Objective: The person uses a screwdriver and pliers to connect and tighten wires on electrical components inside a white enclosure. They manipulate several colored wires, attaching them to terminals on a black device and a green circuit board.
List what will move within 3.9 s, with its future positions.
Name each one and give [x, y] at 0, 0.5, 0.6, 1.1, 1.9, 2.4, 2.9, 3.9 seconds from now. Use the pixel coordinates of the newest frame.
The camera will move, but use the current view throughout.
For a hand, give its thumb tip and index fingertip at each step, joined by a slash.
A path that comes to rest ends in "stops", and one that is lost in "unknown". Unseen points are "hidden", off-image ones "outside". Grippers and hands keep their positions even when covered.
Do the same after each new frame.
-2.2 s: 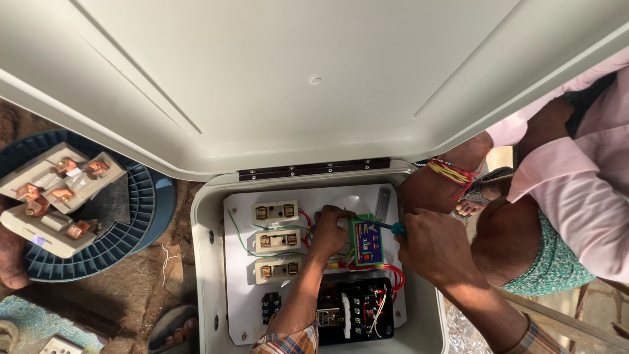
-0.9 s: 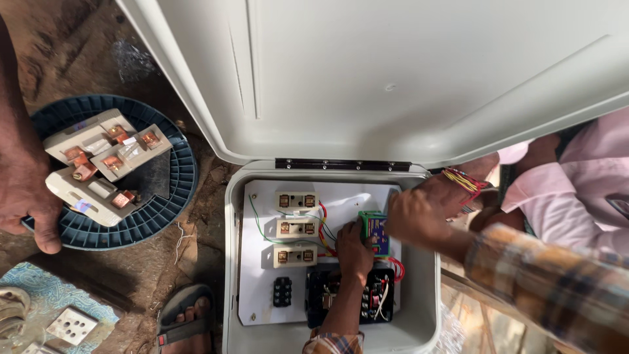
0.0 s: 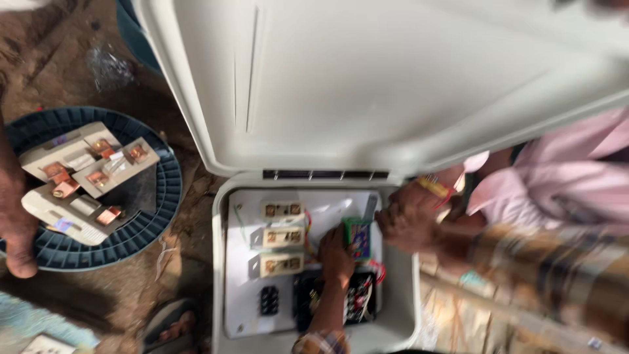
left hand: [354, 247]/[340, 223] [360, 241]/[348, 218] [367, 233]/[355, 211] [413, 225]/[406, 200] [400, 211]/[389, 190] [410, 203]/[405, 186] [399, 197]/[387, 178] [414, 206]/[406, 202]
right hand: [386, 239]/[395, 223] [390, 230]/[398, 213] [385, 234]/[394, 213] [380, 179]/[384, 171] [375, 167]/[367, 157] [377, 168]/[365, 154] [379, 157]/[368, 157] [381, 305]/[380, 301]

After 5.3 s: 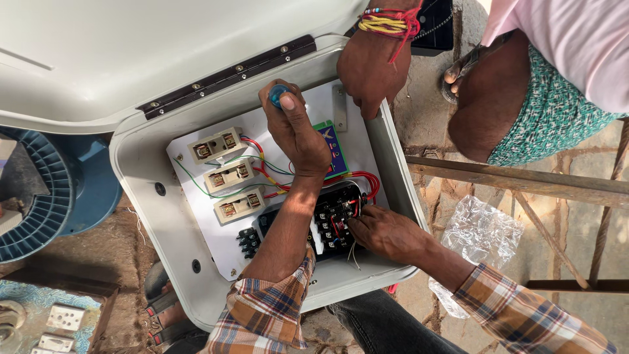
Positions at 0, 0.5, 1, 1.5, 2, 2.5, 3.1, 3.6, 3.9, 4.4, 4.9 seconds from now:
blue-handled screwdriver: [279, 96] [280, 96] [278, 96] [283, 97] [306, 93] [319, 74] [290, 63] [292, 67] [292, 69] [294, 73] [302, 77]
left hand: [282, 96]/[299, 94] [283, 98]/[299, 94] [279, 94]/[295, 92] [280, 83]/[298, 96] [316, 73]/[319, 80] [310, 77]/[313, 81] [274, 64]/[292, 66] [275, 32]/[286, 53] [287, 51]/[303, 61] [282, 59]/[296, 65] [278, 46]/[301, 63]
right hand: [357, 235]/[354, 224] [351, 231]/[353, 225] [349, 225]/[357, 226] [301, 125]/[300, 114] [315, 135]/[312, 117] [315, 124]/[316, 115] [303, 111]/[306, 102] [304, 115]/[309, 108] [300, 109]/[305, 105] [304, 123]/[309, 112] [300, 116]/[304, 100]

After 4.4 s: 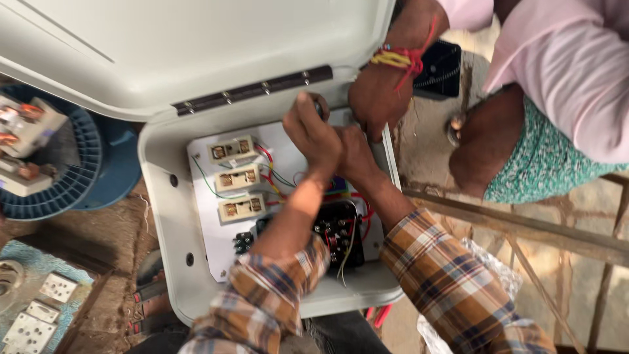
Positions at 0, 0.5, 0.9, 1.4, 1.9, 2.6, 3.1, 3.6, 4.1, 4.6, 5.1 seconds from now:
blue-handled screwdriver: [318, 108] [319, 113] [320, 118] [322, 123] [308, 123] [289, 124] [288, 123] [299, 102] [298, 104] [298, 106] [315, 123]
left hand: [310, 96]/[321, 103] [309, 86]/[325, 101] [312, 96]/[324, 114] [309, 104]/[323, 121] [311, 116]/[321, 132] [316, 115]/[322, 107] [303, 110]/[316, 113] [329, 101]/[335, 95] [348, 118]/[350, 130] [284, 99]/[308, 109] [334, 119]/[335, 132]
right hand: [319, 150]/[325, 142] [318, 144]/[323, 131] [318, 140]/[322, 133] [317, 154]/[323, 149] [323, 150]/[330, 145] [317, 140]/[324, 132] [311, 140]/[318, 128] [314, 138]/[321, 124] [314, 145]/[319, 125] [307, 149]/[312, 146] [314, 156]/[313, 149]

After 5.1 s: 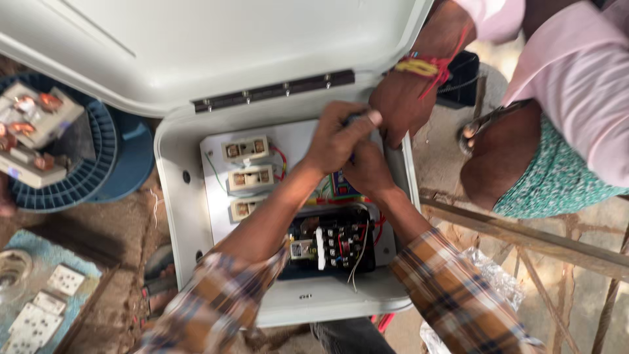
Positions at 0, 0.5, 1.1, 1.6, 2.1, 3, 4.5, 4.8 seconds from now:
blue-handled screwdriver: [354, 120] [482, 284] [417, 306] [422, 343] [422, 343] [422, 343] [407, 292] [436, 294]
white and yellow wire pair: [359, 258] [360, 247] [359, 248] [355, 254] [357, 253] [362, 249] [349, 238] [357, 242]
left hand: [376, 116]/[371, 129] [357, 258]/[350, 256] [356, 280]/[352, 284] [343, 289]/[342, 279] [335, 279]/[336, 271] [347, 272]/[345, 267] [344, 266]/[341, 261] [342, 265]/[339, 258]
right hand: [338, 153]/[337, 145] [456, 286]/[447, 285] [413, 314]/[421, 314] [370, 284]/[359, 268] [355, 279]/[352, 272] [354, 276]/[354, 271] [409, 280]/[415, 272] [429, 296]/[441, 284]

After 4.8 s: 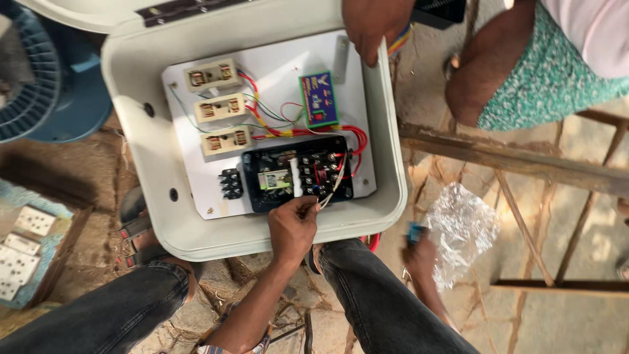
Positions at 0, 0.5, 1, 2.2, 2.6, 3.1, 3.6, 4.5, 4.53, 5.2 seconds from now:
blue-handled screwdriver: [414, 237] [395, 228] [382, 203] [313, 224] [302, 224] [271, 229] [271, 223] [290, 223] [291, 222] [297, 221]
white and yellow wire pair: [334, 185] [333, 179] [324, 182] [327, 177] [327, 177] [324, 178] [323, 175] [328, 176] stops
right hand: [407, 239]/[419, 227] [384, 226]/[428, 237] [395, 211]/[411, 187] [322, 219]/[330, 219] [302, 227]/[297, 227] [273, 236]/[265, 229] [273, 237]/[266, 226] [298, 231]/[292, 220] [300, 229]/[293, 220] [308, 227]/[299, 218]

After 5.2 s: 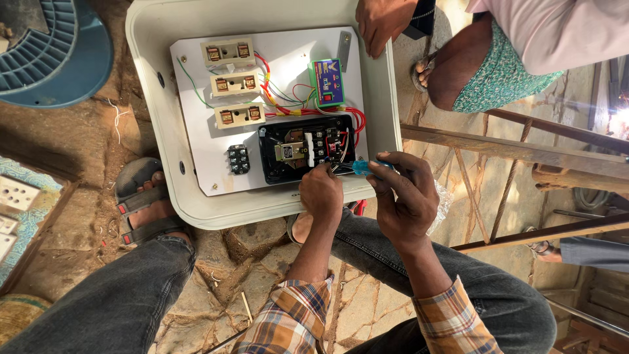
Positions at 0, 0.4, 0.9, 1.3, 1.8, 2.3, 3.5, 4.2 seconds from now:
blue-handled screwdriver: [364, 168] [366, 166] [368, 164] [371, 164] [368, 162] [356, 162] [359, 163] [332, 188]
right hand: [370, 174]/[373, 163] [373, 171]/[377, 160] [373, 171]/[378, 160] [376, 174]/[380, 163] [369, 175]/[377, 151] [354, 170]/[367, 144] [358, 167]/[363, 152] [327, 206]/[305, 195]

